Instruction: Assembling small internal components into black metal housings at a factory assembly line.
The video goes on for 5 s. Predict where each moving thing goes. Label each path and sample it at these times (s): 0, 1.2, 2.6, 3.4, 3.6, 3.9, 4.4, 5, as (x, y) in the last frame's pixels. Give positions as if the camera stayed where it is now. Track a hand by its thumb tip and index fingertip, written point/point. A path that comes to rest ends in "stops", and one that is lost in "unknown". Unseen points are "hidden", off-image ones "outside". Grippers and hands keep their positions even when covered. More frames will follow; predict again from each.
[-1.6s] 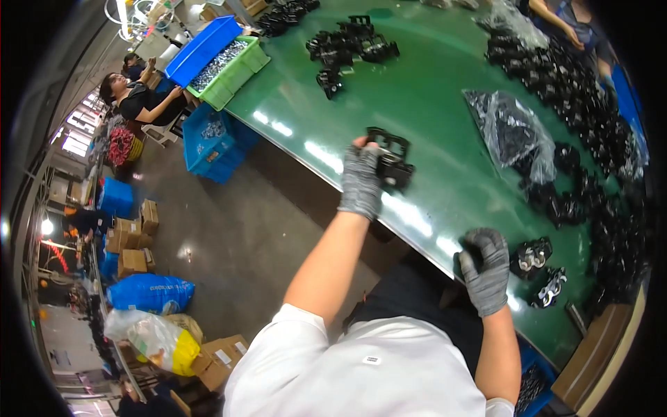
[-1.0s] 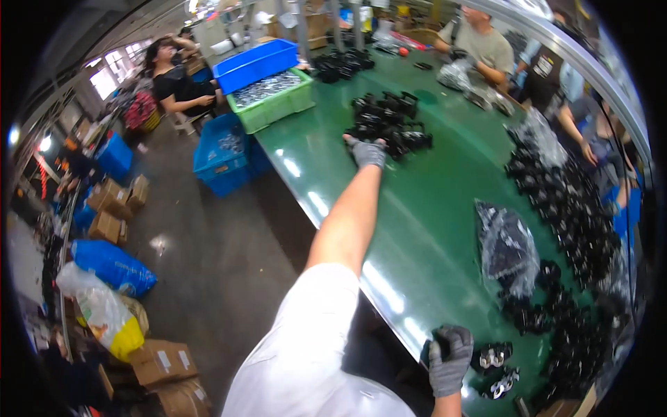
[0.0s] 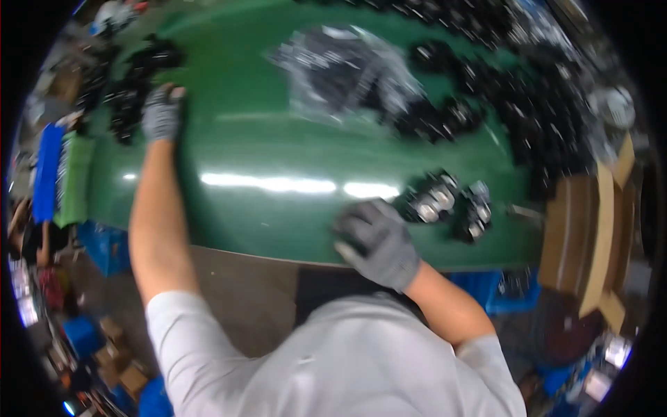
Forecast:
black metal pedal housing: (430, 198) (388, 220) (393, 199) (383, 206) (373, 191) (351, 202) (350, 188) (357, 197)
small black screws: hidden hidden hidden hidden hidden hidden (392, 211) (373, 234)
left hand: (181, 88)/(171, 84) (393, 254)/(355, 183) (388, 234)/(355, 176) (393, 254)/(361, 178) (379, 237)/(349, 161) (345, 226)/(330, 170) (329, 201)/(334, 154) (335, 210)/(329, 161)
right hand: (343, 247)/(343, 229) (390, 124)/(389, 117) (400, 181)/(395, 159) (399, 183)/(391, 170) (397, 171)/(386, 158) (416, 212)/(409, 195) (395, 223)/(395, 201) (382, 242)/(377, 227)

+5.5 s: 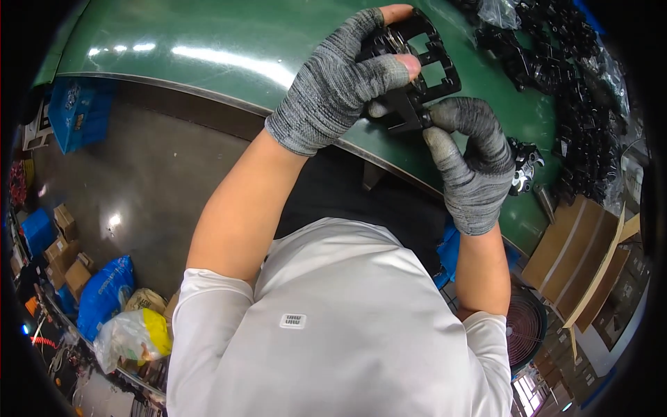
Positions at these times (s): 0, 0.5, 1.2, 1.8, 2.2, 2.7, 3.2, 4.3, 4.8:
black metal pedal housing: (409, 71) (411, 72) (415, 74) (405, 62) (400, 57) (408, 55) (402, 48) outside hidden
left hand: (414, 65)/(397, 25) (429, 78)/(415, 20) (434, 79)/(405, 18) (405, 43)/(400, 18) (379, 38)/(393, 13) (412, 19)/(417, 11) (398, 33)/(386, 3) outside unknown
right hand: (426, 135)/(435, 117) (422, 140)/(429, 123) (420, 146)/(420, 123) (401, 135)/(424, 98) (393, 110)/(422, 75) (385, 104)/(425, 67) (384, 103)/(431, 69) (401, 124)/(422, 78) (402, 124)/(425, 88)

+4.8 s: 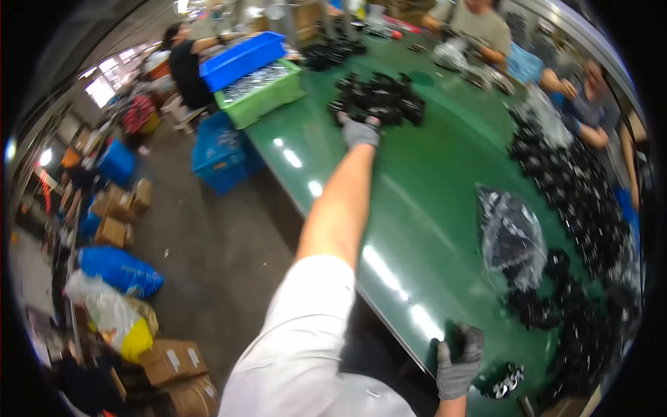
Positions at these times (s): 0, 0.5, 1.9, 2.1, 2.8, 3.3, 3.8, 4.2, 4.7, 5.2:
black metal pedal housing: (503, 381) (503, 381) (475, 344) (478, 347) (469, 321) (463, 323) (466, 325) stops
small black screws: hidden hidden hidden hidden hidden (487, 347) (481, 344) (475, 349) stops
left hand: (371, 118)/(352, 114) (340, 135)/(346, 119) (456, 365)/(484, 312) (460, 364)/(486, 322) (467, 339)/(474, 288) (466, 331)/(479, 289) (465, 344)/(480, 289) (466, 348)/(478, 283) stops
right hand: (441, 345)/(463, 327) (428, 344)/(445, 328) (514, 270)/(517, 260) (513, 265)/(523, 247) (490, 332)/(491, 327) (487, 352)/(491, 343) (484, 354)/(487, 343) (473, 358)/(482, 345) stops

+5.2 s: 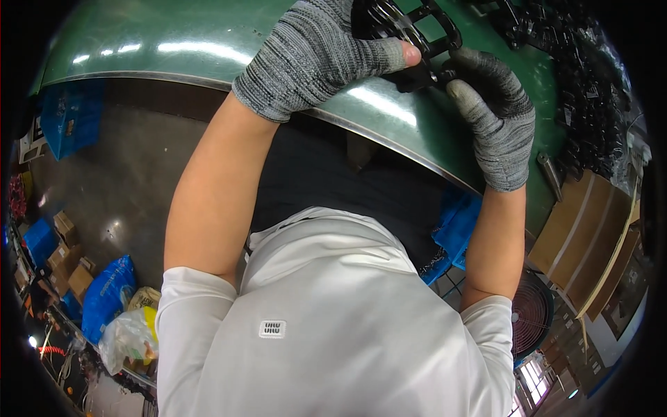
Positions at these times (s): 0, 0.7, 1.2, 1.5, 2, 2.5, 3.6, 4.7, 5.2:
black metal pedal housing: (409, 40) (409, 37) (406, 34) (411, 35) (415, 34) (395, 26) (368, 38) hidden hidden
left hand: (437, 51)/outside (439, 47)/outside (436, 58)/outside (438, 52)/outside (431, 68)/outside (406, 42)/outside (385, 74)/outside unknown
right hand: (447, 87)/(452, 65) (441, 91)/(448, 69) (442, 96)/(440, 78) (436, 98)/(442, 77) (434, 106)/(439, 83) (439, 108)/(465, 58) (397, 108)/(420, 61) (398, 99)/(403, 60) (391, 101)/(403, 63)

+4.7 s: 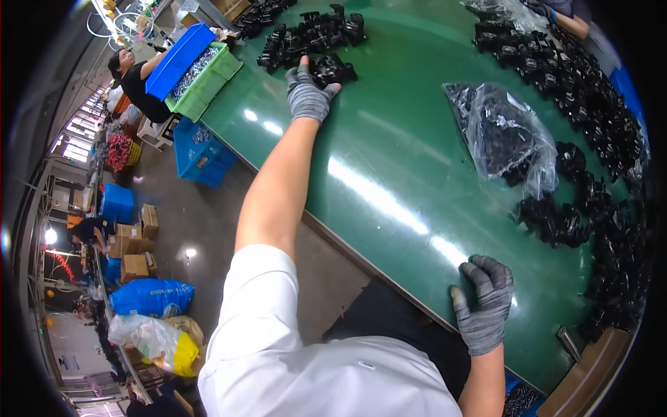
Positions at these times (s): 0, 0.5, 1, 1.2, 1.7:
black metal pedal housing: (330, 72) (319, 50) hidden hidden hidden
black metal pedal housing: (538, 215) (538, 215) (535, 210) (531, 228) (465, 254)
left hand: (340, 89)/(310, 59) (341, 65)/(332, 51) (337, 89)/(326, 71) (351, 119)/(341, 94) (440, 272)/(451, 202)
right hand: (459, 293)/(469, 269) (454, 295)/(468, 272) (533, 230)/(551, 207) (532, 238)/(545, 217) (535, 250)/(557, 209)

